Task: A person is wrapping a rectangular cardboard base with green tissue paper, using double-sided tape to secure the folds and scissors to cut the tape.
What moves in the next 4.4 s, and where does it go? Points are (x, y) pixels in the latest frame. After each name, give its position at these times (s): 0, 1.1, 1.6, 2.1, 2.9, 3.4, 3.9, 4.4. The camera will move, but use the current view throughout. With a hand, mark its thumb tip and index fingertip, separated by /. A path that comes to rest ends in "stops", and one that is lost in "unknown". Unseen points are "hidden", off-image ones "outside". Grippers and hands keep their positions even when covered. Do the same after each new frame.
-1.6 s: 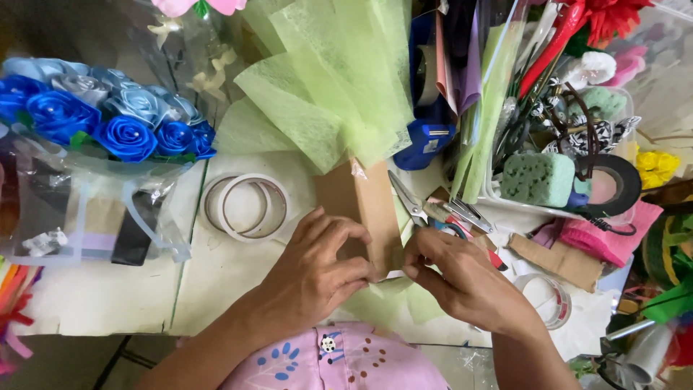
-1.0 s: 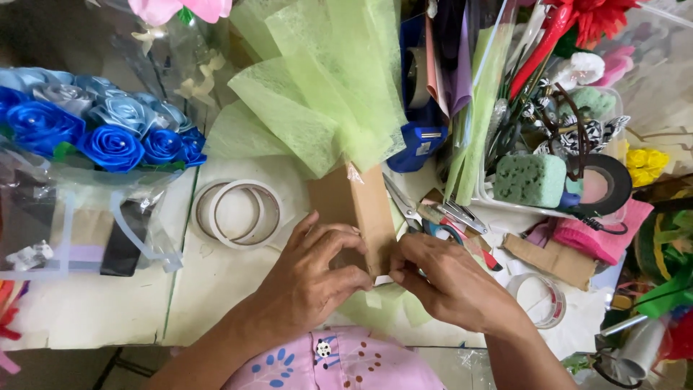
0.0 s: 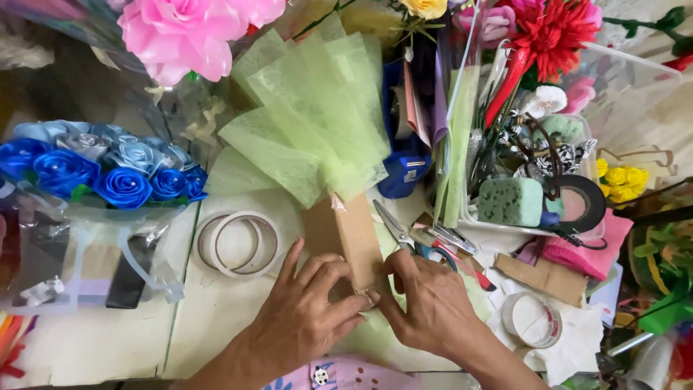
cardboard base with green tissue paper: (340, 222) (330, 228) (329, 227) (331, 226) (325, 226) (332, 223) stops
left hand: (362, 313)/(367, 297) (362, 352)/(360, 302) (347, 324)/(352, 285) (338, 320)/(344, 316) (339, 347)/(347, 317) (356, 313)/(355, 285) (357, 317)/(355, 282) (357, 316)/(351, 288)
right hand: (376, 290)/(391, 276) (396, 295)/(391, 291) (369, 325)/(361, 300) (367, 312)/(364, 309) (365, 308)/(373, 309) stops

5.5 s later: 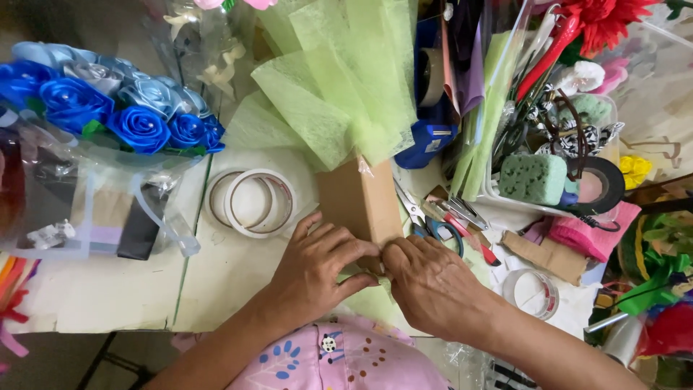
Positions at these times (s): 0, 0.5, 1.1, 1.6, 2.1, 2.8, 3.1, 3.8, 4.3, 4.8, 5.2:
left hand: (378, 279)/(374, 253) (377, 280)/(374, 252) (378, 276)/(375, 250) (377, 280)/(374, 251) (368, 310)/(378, 251) (383, 279)/(388, 267) (385, 278)/(385, 269) (393, 277)/(391, 255) (383, 274)/(386, 245) (386, 267)/(374, 249) (383, 271)/(370, 247)
right hand: (401, 270)/(395, 275) (389, 268)/(395, 272) (393, 274)/(390, 277) (400, 271)/(396, 271) (480, 247)/(483, 260) (424, 284)/(419, 287) (424, 280)/(420, 285) (401, 269)/(408, 274) (410, 268)/(409, 272) (409, 269)/(413, 267) (428, 263)/(427, 264)

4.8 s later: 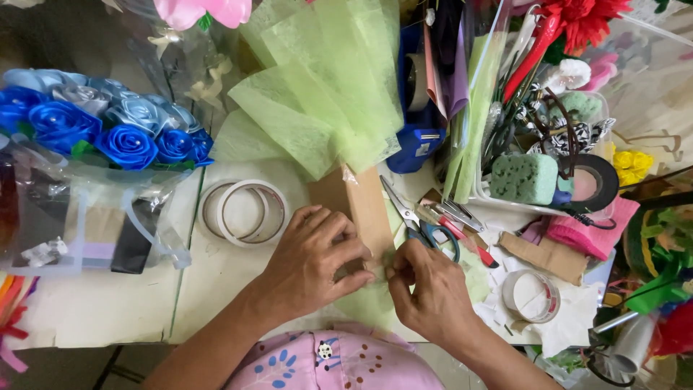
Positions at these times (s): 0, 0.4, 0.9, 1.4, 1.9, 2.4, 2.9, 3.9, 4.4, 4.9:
small piece of double-sided tape: hidden hidden hidden hidden hidden (326, 244) (370, 265) (415, 266) (450, 242) hidden
left hand: (374, 273)/(361, 256) (372, 277)/(358, 254) (362, 280)/(350, 257) (382, 289)/(349, 262) (360, 276)/(347, 258) (319, 257)/(339, 216) (347, 287)/(376, 231) (370, 276)/(396, 213) (400, 292)/(391, 256) (381, 275)/(375, 252)
right hand: (400, 274)/(403, 272) (416, 268)/(415, 268) (389, 273)/(391, 268) (381, 261)/(386, 265) (378, 259)/(383, 250) (393, 277)/(393, 243) (422, 264)/(412, 255) (428, 269)/(421, 273) (462, 257)/(465, 249) (393, 268)/(421, 212)

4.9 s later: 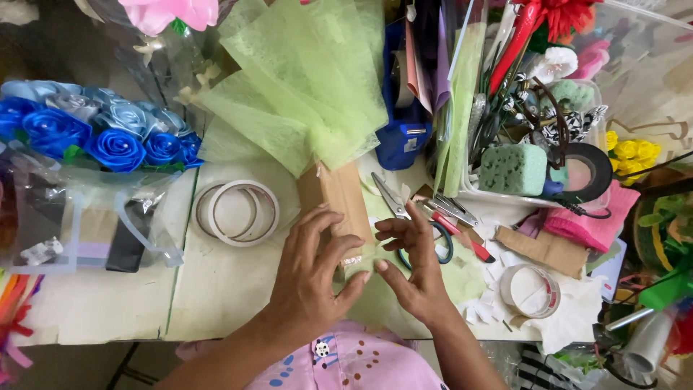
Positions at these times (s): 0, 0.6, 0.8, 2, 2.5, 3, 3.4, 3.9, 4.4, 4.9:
small piece of double-sided tape: hidden hidden hidden (376, 261) (362, 271) (361, 271) (360, 269) (354, 263) (345, 263) (347, 263)
left hand: (365, 268)/(359, 245) (337, 276)/(346, 262) (331, 279)/(344, 270) (348, 290)/(343, 287) (348, 287)/(342, 286) (347, 287)/(343, 287) (347, 287)/(349, 278) (357, 292)/(352, 267) (351, 289)/(349, 265) (348, 289)/(356, 263)
right hand: (380, 262)/(406, 205) (363, 260)/(393, 202) (361, 265)/(394, 204) (390, 262)/(388, 264) (371, 263)/(374, 271) (371, 264)/(373, 272) (370, 262)/(374, 270) (374, 257)/(372, 260) (369, 291)/(361, 261) (360, 299)/(360, 262)

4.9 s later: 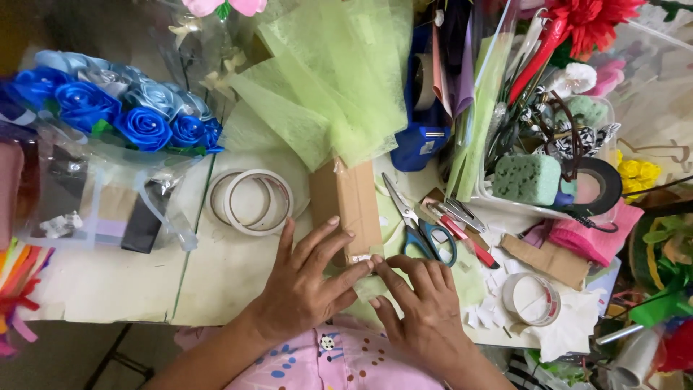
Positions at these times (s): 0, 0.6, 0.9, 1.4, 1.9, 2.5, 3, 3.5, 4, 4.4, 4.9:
left hand: (364, 285)/(372, 260) (361, 287)/(364, 253) (354, 281)/(364, 250) (353, 282)/(361, 247) (352, 281)/(358, 248) stops
right hand: (373, 295)/(376, 259) (385, 292)/(373, 261) (371, 308)/(361, 265) (376, 269)/(385, 273) (370, 268)/(376, 270) (370, 267)/(379, 270) (369, 270)/(365, 265) (374, 268)/(362, 264) (381, 265)/(383, 273) (381, 265)/(383, 270) (383, 262)/(376, 268)

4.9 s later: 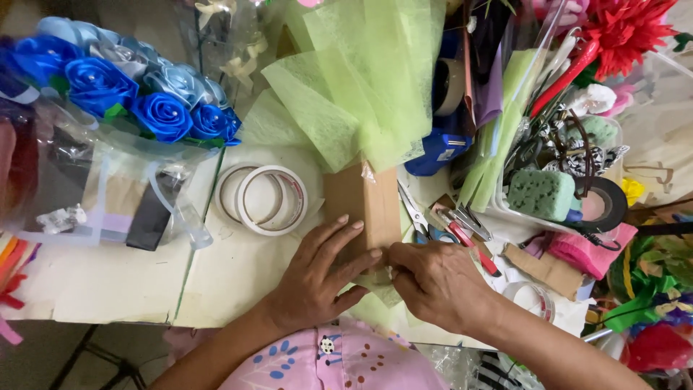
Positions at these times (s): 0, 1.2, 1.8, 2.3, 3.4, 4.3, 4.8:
left hand: (371, 289)/(378, 251) (370, 289)/(377, 251) (372, 286)/(377, 253) (393, 297)/(394, 261) (391, 276)/(386, 250) (365, 273)/(369, 235) (366, 272)/(360, 229)
right hand: (402, 269)/(394, 275) (410, 276)/(396, 273) (432, 276)/(430, 282) (454, 273)/(459, 266) (399, 296)/(397, 274) (385, 292)/(382, 269) (388, 294)/(382, 269)

